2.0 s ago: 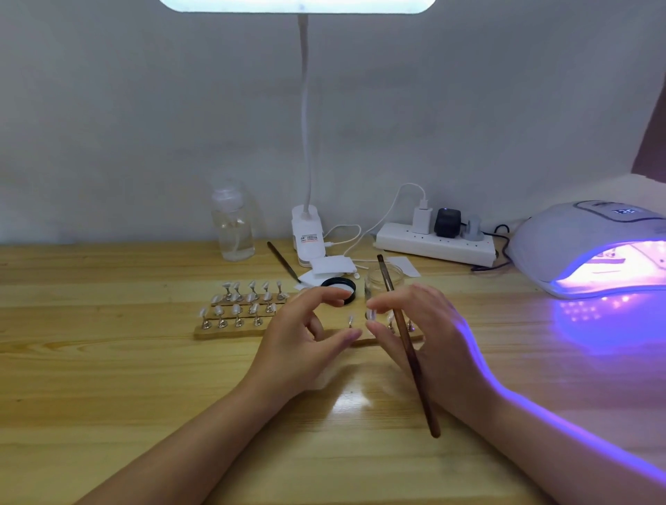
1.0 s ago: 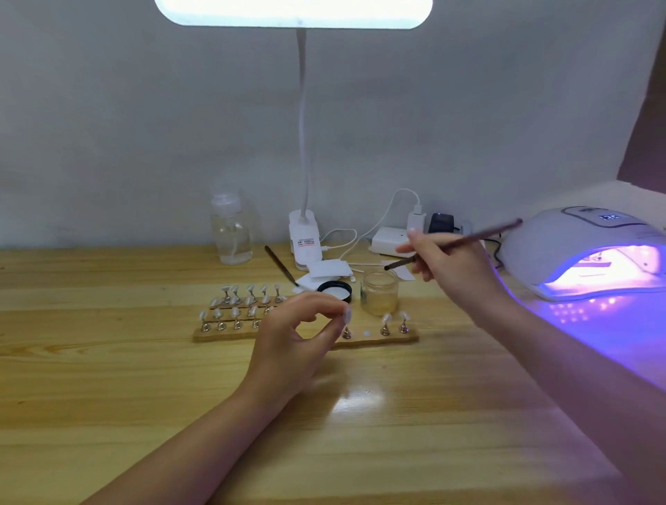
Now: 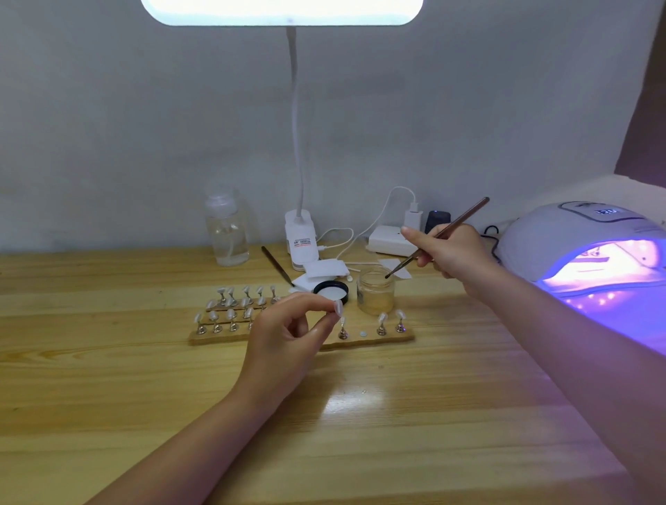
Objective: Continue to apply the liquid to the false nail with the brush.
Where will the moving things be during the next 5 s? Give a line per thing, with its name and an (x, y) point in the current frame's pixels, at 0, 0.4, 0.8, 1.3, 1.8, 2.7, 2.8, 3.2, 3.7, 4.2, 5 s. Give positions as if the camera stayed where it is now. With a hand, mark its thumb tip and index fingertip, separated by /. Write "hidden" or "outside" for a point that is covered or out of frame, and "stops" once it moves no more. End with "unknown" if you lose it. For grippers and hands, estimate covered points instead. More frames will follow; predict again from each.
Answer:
brown-handled nail brush: (437, 237) (461, 232) (431, 327) (430, 328) (419, 324) (420, 323) (432, 320) (418, 322) (427, 332) (417, 336) (419, 332)
left hand: (338, 317)/(344, 310) (334, 316)/(341, 313) (334, 316)/(343, 312) (335, 316)/(344, 309) (335, 316)/(343, 308) (334, 315)/(343, 308) (335, 314)/(342, 308) (335, 314)/(341, 306) (338, 315)/(333, 319) stops
right hand: (401, 223)/(418, 247) (419, 210)/(429, 239) (371, 286)/(365, 306) (396, 283)/(366, 316) (386, 282)/(359, 316) (391, 279)/(359, 314) (399, 275)/(366, 313) (378, 276)/(357, 309) (392, 285)/(363, 313) (379, 294)/(351, 326) (384, 290)/(356, 315)

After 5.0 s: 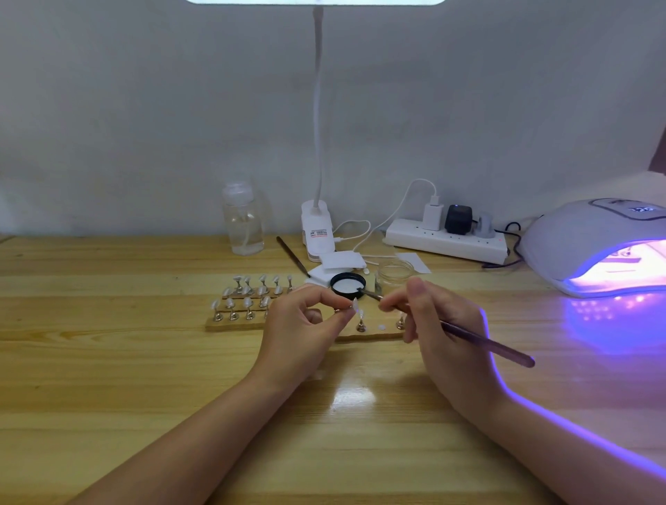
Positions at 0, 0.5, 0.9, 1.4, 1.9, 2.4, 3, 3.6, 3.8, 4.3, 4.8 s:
left hand: (356, 309)/(356, 310) (358, 309)/(358, 308) (356, 309)/(357, 308) (356, 308)/(357, 309) (356, 309)/(357, 308) (357, 308)/(355, 310) (356, 306)/(362, 298) (357, 303)/(357, 293) stops
right hand: (411, 281)/(380, 307) (410, 276)/(384, 317) (414, 276)/(381, 308) (410, 280)/(382, 328) (411, 279)/(380, 307) (409, 283)/(380, 323) (416, 288)/(381, 312) (413, 288)/(378, 325) (409, 286)/(374, 313) (422, 282)/(381, 308) (419, 285)/(377, 319)

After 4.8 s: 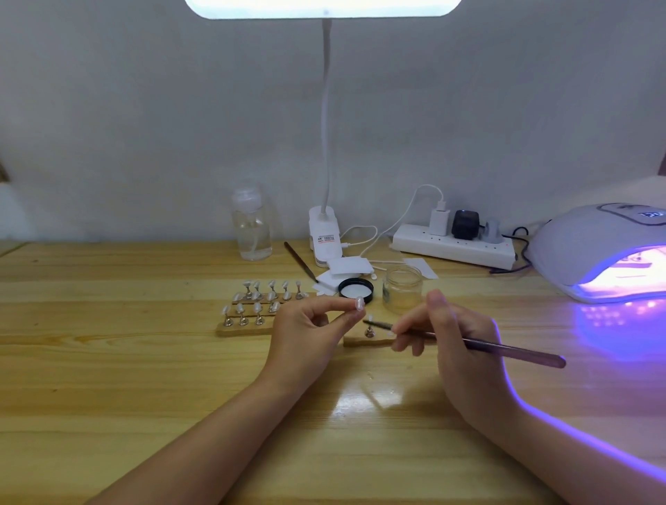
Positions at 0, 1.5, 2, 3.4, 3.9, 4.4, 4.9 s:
brown-handled nail brush: (465, 343) (458, 343) (459, 345) (457, 347) (455, 344) (447, 343) (454, 346)

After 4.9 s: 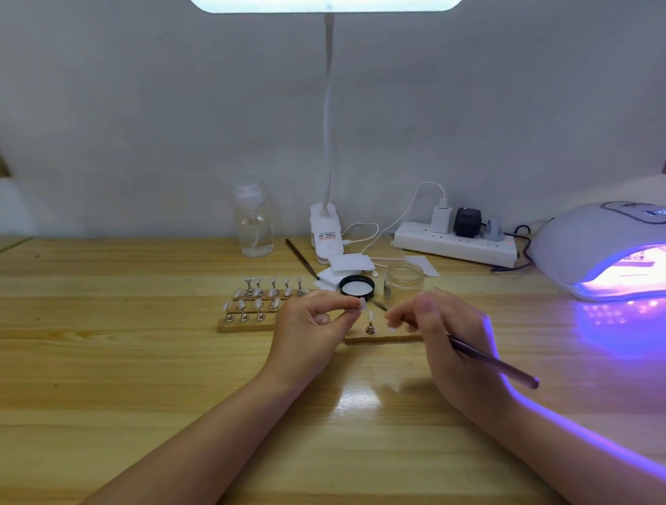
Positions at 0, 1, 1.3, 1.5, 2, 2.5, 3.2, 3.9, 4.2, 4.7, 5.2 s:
brown-handled nail brush: (455, 343) (456, 342) (457, 343) (450, 341) (449, 338) (462, 340) (462, 334) (460, 332) (432, 332) (448, 322) (435, 334)
false nail on metal stand: (362, 303) (364, 305) (364, 305) (364, 306) (363, 306) (362, 306) (361, 307) (362, 307) (374, 310) (396, 300) (392, 321)
left hand: (362, 307)/(370, 299) (361, 309)/(370, 300) (362, 309)/(371, 302) (362, 310)/(371, 301) (363, 308)/(370, 300) (365, 309)/(370, 302) (370, 314)/(371, 308) (372, 313)/(374, 305) (378, 324)/(384, 308) (386, 326)/(374, 292) (376, 333)/(369, 301)
right hand: (420, 289)/(386, 317) (423, 289)/(388, 327) (421, 291)/(388, 326) (417, 292)/(384, 325) (419, 289)/(383, 316) (429, 289)/(389, 327) (429, 284)/(387, 316) (407, 293)/(391, 297) (368, 321)/(377, 288) (390, 305)/(396, 289) (384, 321)/(388, 305)

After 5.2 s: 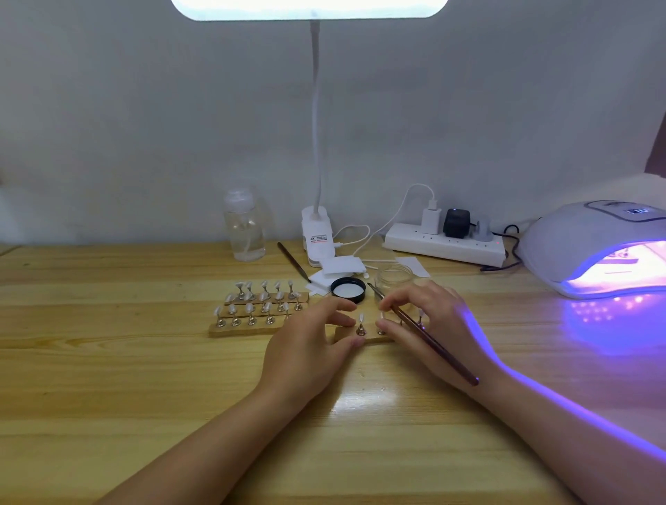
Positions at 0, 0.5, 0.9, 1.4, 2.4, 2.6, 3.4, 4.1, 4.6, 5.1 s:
brown-handled nail brush: (424, 334) (439, 336) (434, 346) (492, 274) (453, 227) (466, 232) (454, 314) (445, 317) (454, 315) (445, 317)
false nail on metal stand: (397, 323) (397, 322) (384, 313) (359, 313) (354, 303) stops
left hand: (366, 335)/(359, 303) (361, 332)/(355, 296) (387, 335)/(375, 301) (364, 314)/(372, 306) (358, 309)/(361, 301) (355, 310)/(361, 303) stops
right hand: (374, 322)/(378, 307) (391, 319)/(399, 308) (382, 312)/(388, 303) (442, 241)/(426, 251) (419, 217)/(432, 240) (431, 220)/(445, 241) (411, 269)/(386, 305) (413, 272)/(380, 307) (420, 268)/(389, 311) (414, 272)/(384, 315)

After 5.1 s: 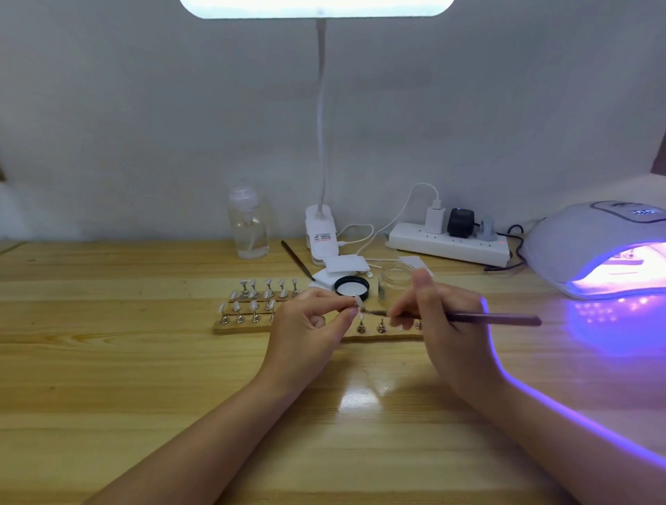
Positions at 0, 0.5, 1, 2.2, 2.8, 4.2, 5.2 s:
brown-handled nail brush: (451, 315) (463, 310) (456, 324) (447, 323) (451, 317) stops
left hand: (357, 307)/(365, 297) (362, 309)/(366, 303) (363, 311)/(361, 311) (362, 311)/(362, 309) (365, 314)/(365, 311) (362, 314)/(361, 311) (362, 313)/(358, 311)
right hand: (420, 271)/(389, 313) (426, 261)/(397, 302) (419, 279)/(390, 320) (419, 275)/(383, 308) (418, 273)/(389, 321) (420, 273)/(388, 311) (428, 272)/(387, 315)

